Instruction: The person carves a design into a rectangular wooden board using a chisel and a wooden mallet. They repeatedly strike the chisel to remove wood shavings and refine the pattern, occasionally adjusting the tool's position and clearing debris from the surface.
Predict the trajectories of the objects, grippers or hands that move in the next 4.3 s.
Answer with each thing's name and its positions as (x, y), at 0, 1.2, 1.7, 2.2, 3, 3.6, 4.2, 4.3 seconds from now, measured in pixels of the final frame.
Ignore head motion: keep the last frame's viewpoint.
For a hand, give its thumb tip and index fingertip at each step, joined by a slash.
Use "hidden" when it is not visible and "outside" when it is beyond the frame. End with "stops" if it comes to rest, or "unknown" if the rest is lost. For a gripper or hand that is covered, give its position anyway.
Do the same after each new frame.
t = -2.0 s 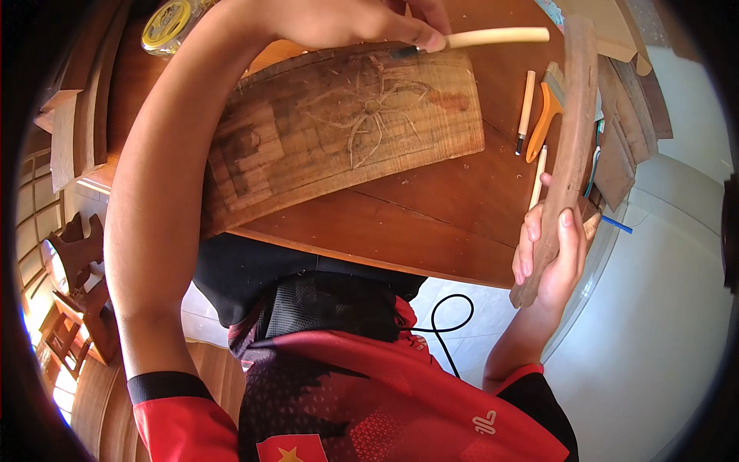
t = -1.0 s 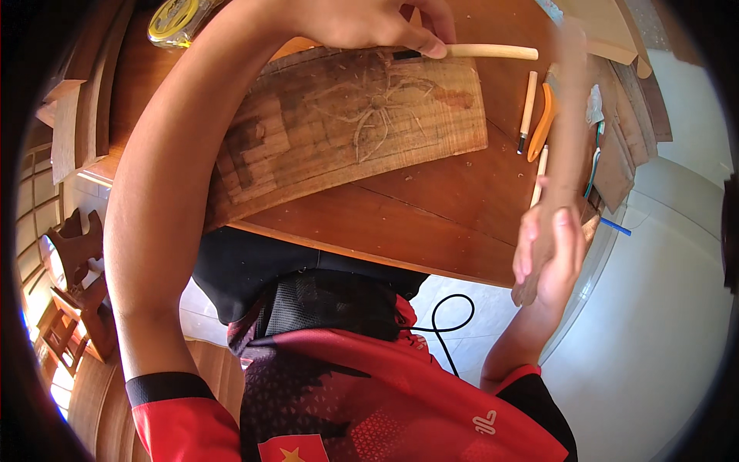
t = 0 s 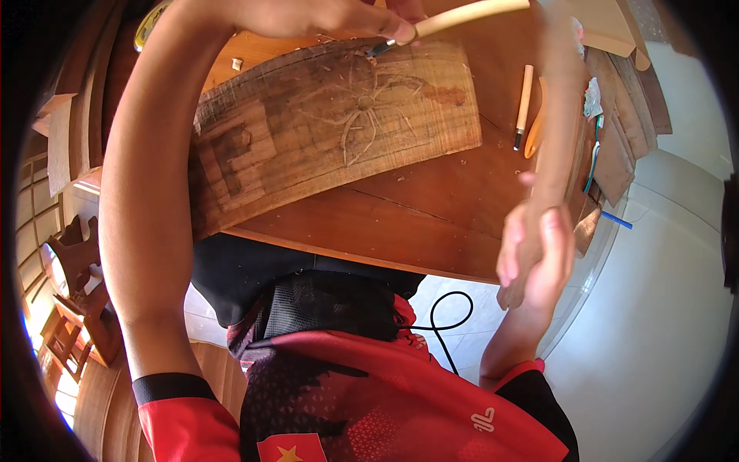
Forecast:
carving chisel with pale wooden handle: (445, 21) outside outside (446, 20) (430, 2) outside (420, 1) outside
long wooden stick mallet: (557, 150) (491, 87) (504, 143) stops
left hand: (417, 36)/(398, 36) (273, 26)/(274, 29) (383, 99)/(365, 39) (319, 161)/(312, 84) (303, 114)/(311, 67) (303, 113)/(310, 67) (308, 36)/(320, 19) (325, 13)/(337, 3)
right hand: (550, 209)/(520, 175) (492, 130)/(510, 112) (421, 4)/(411, 14) (425, 28)/(427, 26) (409, 8)/(406, 1) (413, 3)/(416, 4) stops

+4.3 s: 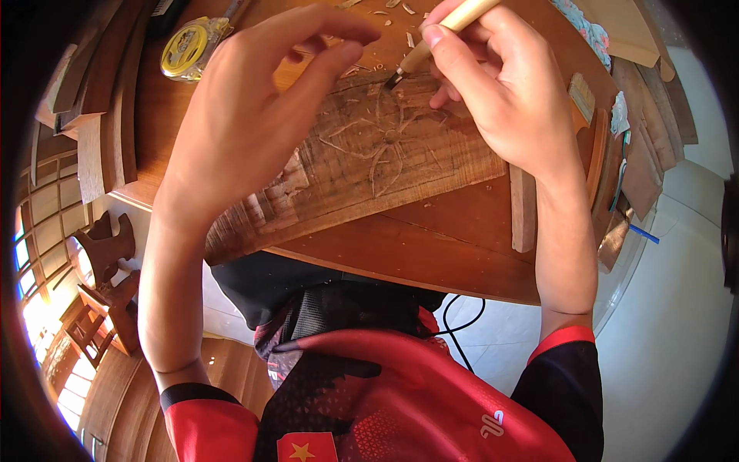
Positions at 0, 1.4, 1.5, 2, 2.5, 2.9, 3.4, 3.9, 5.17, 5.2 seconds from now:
carving chisel with pale wooden handle: (440, 31) (460, 29) (459, 30) (445, 33) (367, 79) (315, 121) (341, 67) (353, 54) hidden hidden
long wooden stick mallet: (522, 176) (522, 176) (521, 134) (576, 134) (470, 220) (438, 292) (593, 236) (580, 226) (478, 299) (447, 301)
left hand: (350, 51)/(362, 36) (461, 54)/(460, 8) (464, 54)/(460, 8) (428, 52)/(429, 29) (355, 100)/(351, 85) (333, 125)/(336, 102) (330, 71)/(348, 46) (345, 54)/(363, 32) (352, 74)/(357, 53) (347, 74)/(352, 55)
right hand: (433, 39)/(436, 37) (514, 153)/(541, 139) (518, 151)/(542, 137) (574, 230)/(611, 173) (514, 254)/(548, 186) (516, 224)/(529, 152) (569, 221)/(578, 165) (569, 216)/(578, 146) (538, 231)/(565, 157) (539, 234)/(568, 162)

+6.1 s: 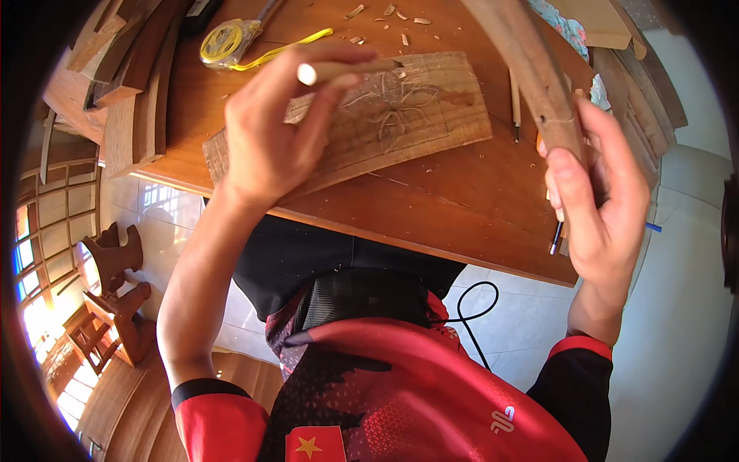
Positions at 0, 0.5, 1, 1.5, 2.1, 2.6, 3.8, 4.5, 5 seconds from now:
carving chisel with pale wooden handle: (350, 69) (358, 46) (355, 61) (353, 76) (360, 63) (383, 53) (340, 87) (300, 76) (293, 86)
long wooden stick mallet: (544, 90) (517, 83) (425, 77) (512, 83) (504, 90) (499, 80) (485, 91) (496, 70) (472, 38)
left hand: (341, 76)/(358, 59) (352, 45)/(370, 33) (363, 61)/(362, 49) (351, 88)/(361, 67) (357, 66)/(375, 50) (377, 67)/(380, 56) (345, 91)/(348, 65) (271, 78)/(286, 63) (260, 89)/(277, 74)
right hand: (559, 149)/(561, 92) (549, 155)/(553, 93) (521, 169)/(529, 102) (533, 162)/(537, 105) (538, 173)/(548, 128) (542, 180)/(548, 116) (507, 173)/(513, 145) (494, 84)/(511, 71) (450, 101)/(423, 63)

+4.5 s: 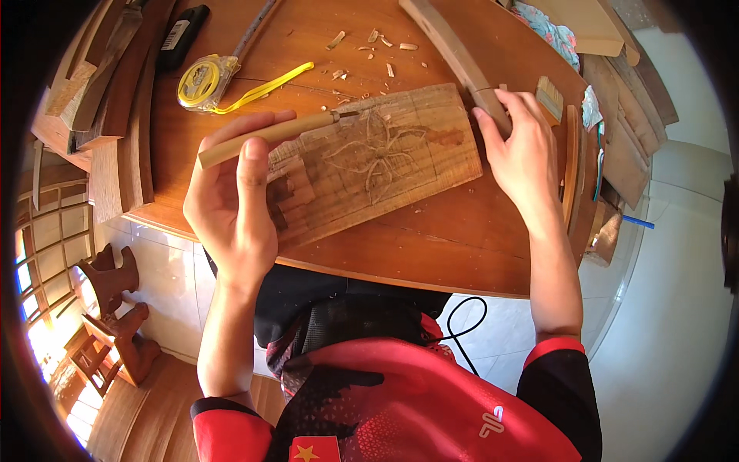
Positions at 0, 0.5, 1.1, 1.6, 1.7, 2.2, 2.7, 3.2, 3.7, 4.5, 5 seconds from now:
carving chisel with pale wooden handle: (281, 132) (274, 142) (279, 164) (284, 174) (282, 176) (284, 161) (436, 58) (480, 83) (470, 86) (468, 88) (462, 92)
long wooden stick mallet: (484, 95) (459, 67) (459, 67) (459, 67) (459, 67) (459, 67) (459, 67) (459, 67) (459, 67) (600, 127) (550, 161)
left hand: (250, 139)/(264, 116) (241, 152)/(257, 127) (227, 181)/(249, 153) (220, 195)/(250, 163) (222, 192)/(247, 166) (240, 158)/(253, 149) (466, 57)/(448, 31) (495, 96)/(484, 63) (455, 103)/(472, 81) (457, 101)/(470, 79) (468, 105)/(474, 92)
right hand: (481, 111)/(499, 95) (436, 140)/(407, 103) (445, 162)/(416, 122) (440, 160)/(416, 136) (432, 159)/(411, 135) (453, 144)/(447, 124) (473, 98)/(481, 83) (511, 80)/(508, 56) (523, 82)/(510, 65) (591, 176)/(567, 145) (567, 213)/(541, 191)

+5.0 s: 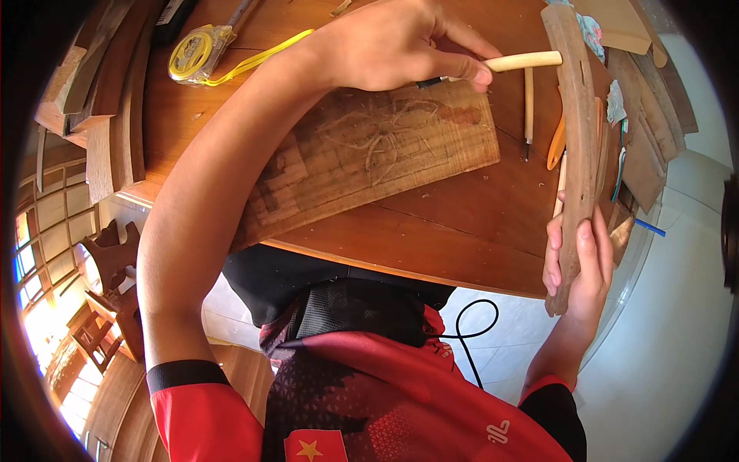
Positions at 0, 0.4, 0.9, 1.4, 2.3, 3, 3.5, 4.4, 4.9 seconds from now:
long wooden stick mallet: (581, 156) (588, 158) (572, 150) (588, 149) (589, 148) (582, 147) (581, 143) (587, 142) (588, 145)
left hand: (498, 81)/(504, 69) (500, 83)/(502, 70) (483, 80)/(485, 69) (488, 85)/(489, 69) (492, 78)/(500, 72) (491, 79)/(506, 74) (484, 78)/(491, 66) (491, 76)/(502, 72) (482, 76)/(494, 70)

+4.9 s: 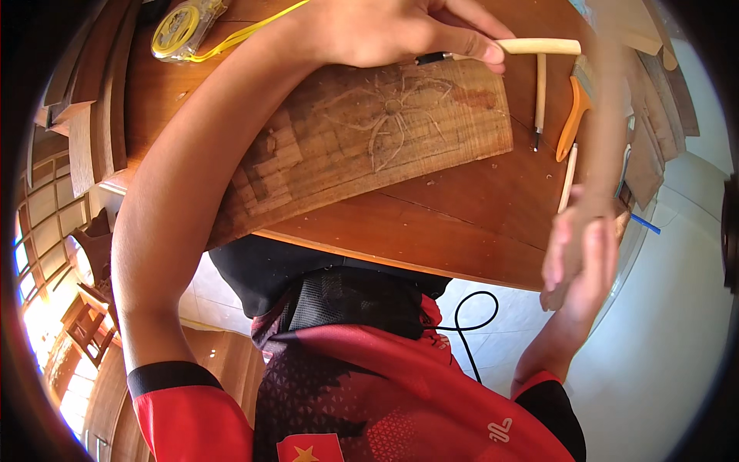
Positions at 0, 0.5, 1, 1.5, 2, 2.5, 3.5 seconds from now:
carving chisel with pale wooden handle: (500, 47) (490, 46) (481, 50) (479, 52) (475, 55) (479, 36) (495, 21)
long wooden stick mallet: (606, 141) (585, 139) (575, 139) (579, 142) (575, 140) (589, 136) (589, 131)
left hand: (501, 57)/(512, 53) (495, 59)/(495, 52) (490, 60)/(480, 52) (492, 62)/(487, 51) (490, 65)/(486, 57) (484, 48)/(483, 45) (496, 34)/(506, 29)
right hand: (606, 218)/(580, 185) (601, 209)/(573, 178) (589, 205)/(561, 179) (582, 209)/(555, 182) (594, 207)/(564, 178) stops

